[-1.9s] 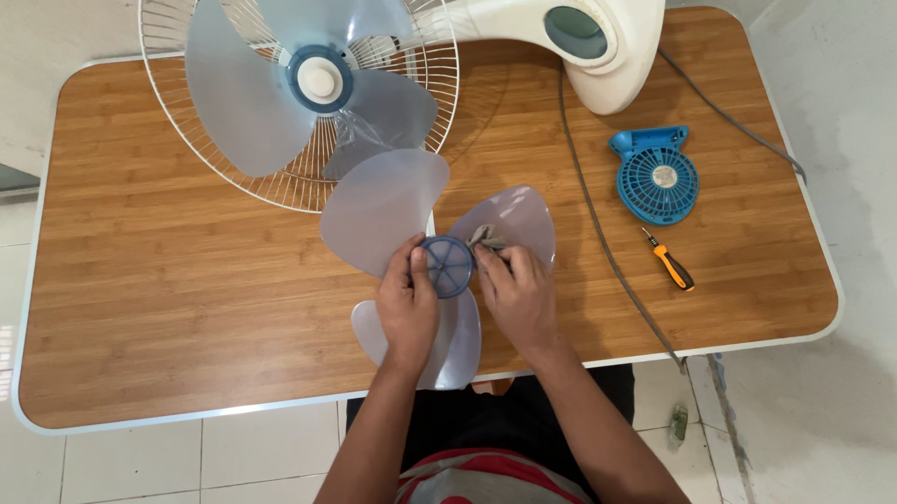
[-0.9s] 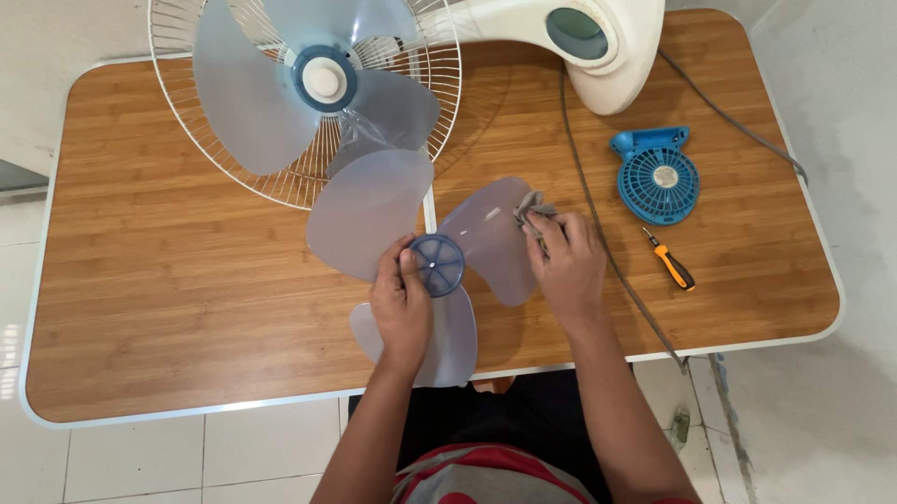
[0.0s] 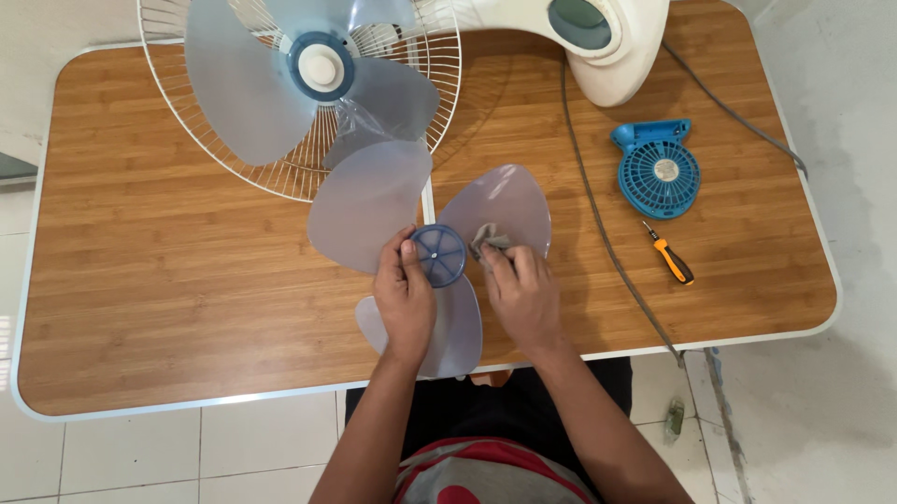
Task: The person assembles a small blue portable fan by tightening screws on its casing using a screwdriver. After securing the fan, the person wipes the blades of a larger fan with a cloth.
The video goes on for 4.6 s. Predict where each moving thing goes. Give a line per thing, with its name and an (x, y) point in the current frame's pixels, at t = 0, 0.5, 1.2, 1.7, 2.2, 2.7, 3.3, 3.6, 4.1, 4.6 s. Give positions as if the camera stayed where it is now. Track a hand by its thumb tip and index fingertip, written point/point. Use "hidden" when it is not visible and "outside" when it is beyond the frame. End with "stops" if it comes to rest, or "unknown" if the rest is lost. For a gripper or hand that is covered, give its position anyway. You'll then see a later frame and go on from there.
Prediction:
translucent three-blade fan propeller with spoked blue hub: (435, 255) (453, 267) (454, 273) (451, 271) (431, 274) (431, 267) (425, 254) (427, 258) (427, 258) (453, 272)
small gray cloth: (489, 239) (533, 211) (512, 213) (545, 195) (489, 223) (474, 239) (474, 240) (521, 218) (492, 235) (497, 231)
left hand: (410, 245)/(413, 230) (430, 253)/(430, 238) (432, 263)/(432, 244) (429, 259)/(431, 241) (407, 258)/(411, 239) (404, 253)/(408, 237) (398, 242)/(399, 227) (399, 244)/(402, 230) (399, 246)/(402, 229) (429, 258)/(431, 240)
right hand: (486, 265)/(487, 250) (525, 226)/(539, 201) (503, 230)/(501, 209) (532, 215)/(534, 195) (492, 237)/(484, 223) (472, 259)/(469, 242) (470, 264)/(470, 247) (515, 241)/(520, 224) (489, 257)/(493, 239) (490, 252)/(499, 235)

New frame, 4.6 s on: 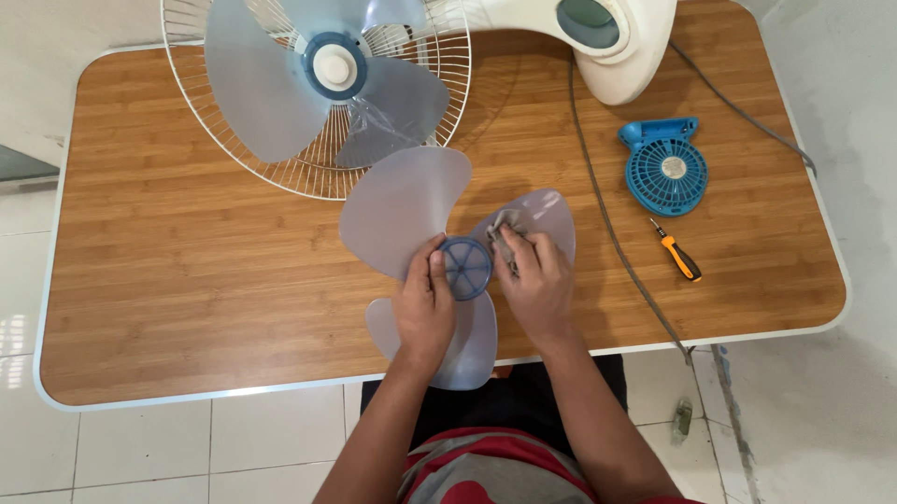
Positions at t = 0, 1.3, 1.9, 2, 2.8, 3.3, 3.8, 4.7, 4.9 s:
small gray cloth: (506, 227) (493, 224) (493, 227) (490, 226) (541, 207) (507, 219) (497, 222) (556, 198) (542, 205)
right hand: (499, 248)/(508, 230) (494, 242)/(490, 226) (485, 247)/(489, 230) (487, 247)/(489, 231) (529, 229)/(535, 212) (501, 237)/(507, 221) (493, 243)/(500, 229) (542, 218)/(550, 204) (524, 224)/(533, 210)

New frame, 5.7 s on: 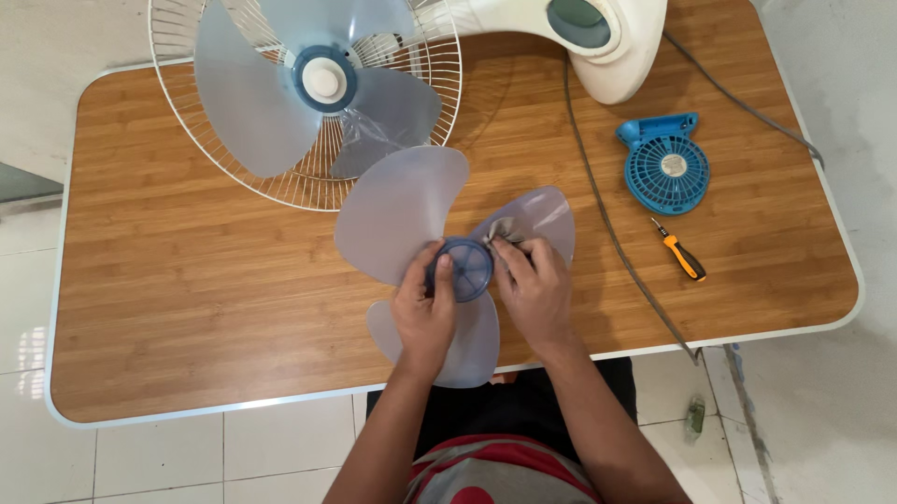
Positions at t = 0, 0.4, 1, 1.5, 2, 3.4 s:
translucent three-blade fan propeller with spoked blue hub: (461, 269) (456, 269) (447, 271) (437, 261) (434, 258) (418, 251)
small gray cloth: (505, 231) (545, 211) (545, 213) (526, 223) (488, 240) (516, 248)
left hand: (447, 261)/(442, 245) (439, 261)/(438, 245) (426, 261)/(427, 245) (417, 254)/(416, 238) (413, 249)/(412, 235) (394, 242)/(393, 228)
right hand: (496, 255)/(500, 240) (532, 237)/(536, 219) (532, 237)/(540, 222) (517, 248)/(520, 234) (486, 264)/(488, 250) (506, 270)/(511, 256)

